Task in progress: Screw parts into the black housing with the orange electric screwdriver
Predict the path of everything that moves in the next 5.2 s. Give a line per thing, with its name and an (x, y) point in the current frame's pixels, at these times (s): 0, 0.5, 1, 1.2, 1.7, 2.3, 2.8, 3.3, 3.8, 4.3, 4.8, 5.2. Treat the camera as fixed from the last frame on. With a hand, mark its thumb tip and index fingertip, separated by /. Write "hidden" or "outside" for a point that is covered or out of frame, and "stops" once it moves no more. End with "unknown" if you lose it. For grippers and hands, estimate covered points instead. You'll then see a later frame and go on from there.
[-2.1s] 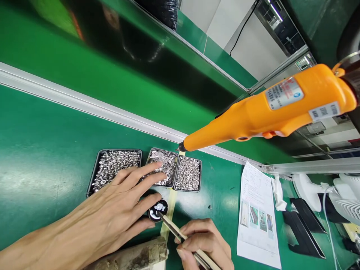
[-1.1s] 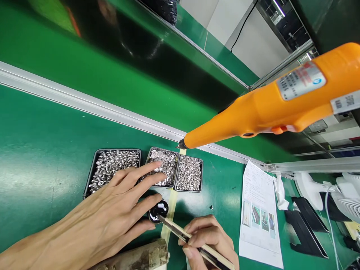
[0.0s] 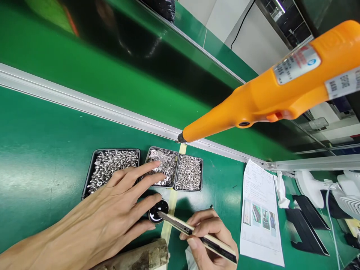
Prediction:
right hand: (193, 235)/(194, 236) (189, 237)/(190, 236) (189, 236)/(191, 236) (191, 238)/(193, 238) (190, 234)/(192, 236) (192, 235)/(194, 236) (189, 235)/(191, 234) (189, 237)/(191, 236) (186, 238)/(189, 236) (187, 236)/(190, 235) (185, 239)/(188, 236) (184, 239)/(187, 237)

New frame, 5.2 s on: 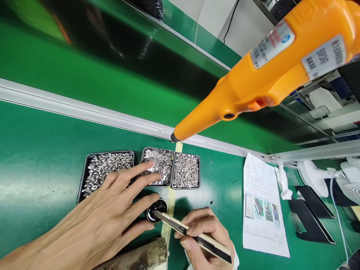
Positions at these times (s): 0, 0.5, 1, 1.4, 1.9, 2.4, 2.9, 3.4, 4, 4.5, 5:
cream and black utility knife: (193, 235) (202, 251) (212, 256) (213, 257) (213, 256) (213, 255) (215, 249) (211, 243) outside outside outside
left hand: (157, 215)/(158, 200) (145, 208)/(152, 207) (152, 202)/(153, 205) (146, 202)/(152, 205) (150, 204)/(153, 207) (150, 204)/(152, 207) (154, 204)/(158, 208) (151, 206)/(156, 209) (194, 256)/(197, 264) (196, 255)/(198, 244) (153, 208)/(153, 208)
right hand: (185, 238)/(188, 236) (190, 245)/(192, 248) (196, 249)/(199, 256) (195, 250)/(200, 255) (197, 249)/(200, 255) (195, 250)/(199, 255) (201, 244)/(206, 250) (200, 240)/(205, 244) (281, 269)/outside outside outside

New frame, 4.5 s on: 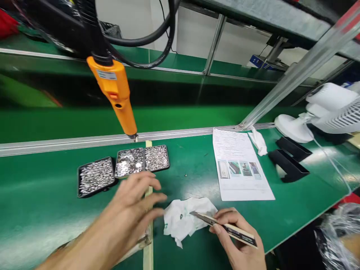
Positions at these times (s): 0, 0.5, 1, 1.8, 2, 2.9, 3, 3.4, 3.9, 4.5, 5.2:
cream and black utility knife: (224, 227) (218, 217) (206, 206) stops
left hand: (158, 202)/(163, 198) (128, 187)/(131, 189) (128, 183)/(133, 184) (136, 184)/(140, 187) (137, 184)/(141, 187) (136, 184)/(140, 187) stops
right hand: (217, 220)/(217, 228) (213, 211)/(213, 218) (200, 201)/(202, 208) stops

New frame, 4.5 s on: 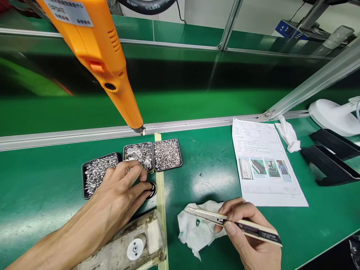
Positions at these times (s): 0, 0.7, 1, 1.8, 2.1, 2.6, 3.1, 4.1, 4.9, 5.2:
cream and black utility knife: (233, 225) (232, 224) (235, 226) (257, 233) (251, 232) (248, 230) (245, 230) (254, 235) (249, 232) (248, 234)
small green-coated screw: hidden hidden (150, 189) (193, 227) stops
small green-coated screw: hidden hidden hidden hidden hidden hidden (149, 190) (190, 221) stops
right hand: (227, 218)/(229, 224) (226, 217)/(227, 224) (226, 219)/(229, 226) (250, 226)/(251, 234) (244, 225)/(244, 233) (242, 222)/(242, 229) (239, 222)/(240, 230) (247, 226)/(249, 234) (243, 225)/(244, 231) (243, 224)/(243, 231)

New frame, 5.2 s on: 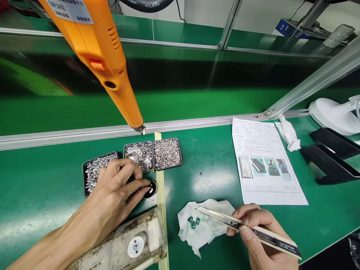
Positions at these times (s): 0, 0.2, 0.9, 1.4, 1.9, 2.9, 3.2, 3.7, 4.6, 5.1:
cream and black utility knife: (248, 231) (247, 230) (249, 233) (266, 243) (258, 238) (254, 235) (252, 233) (178, 207) (177, 211) (178, 212)
right hand: (243, 221)/(243, 229) (243, 222)/(243, 230) (247, 225)/(247, 233) (259, 233)/(262, 242) (251, 229)/(253, 237) (248, 227)/(249, 234) (242, 225)/(245, 231) (167, 209)/(164, 206) (165, 212)/(159, 214) (166, 211)/(159, 212)

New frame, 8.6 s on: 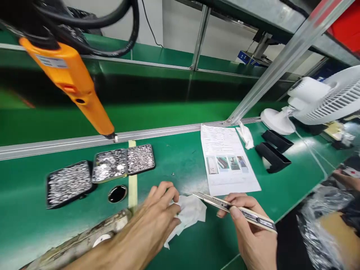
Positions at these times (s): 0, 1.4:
cream and black utility knife: (235, 210) (141, 192)
left hand: (179, 212)/(179, 218) (112, 188)/(118, 191)
right hand: (234, 206)/(234, 210) (132, 195)/(129, 197)

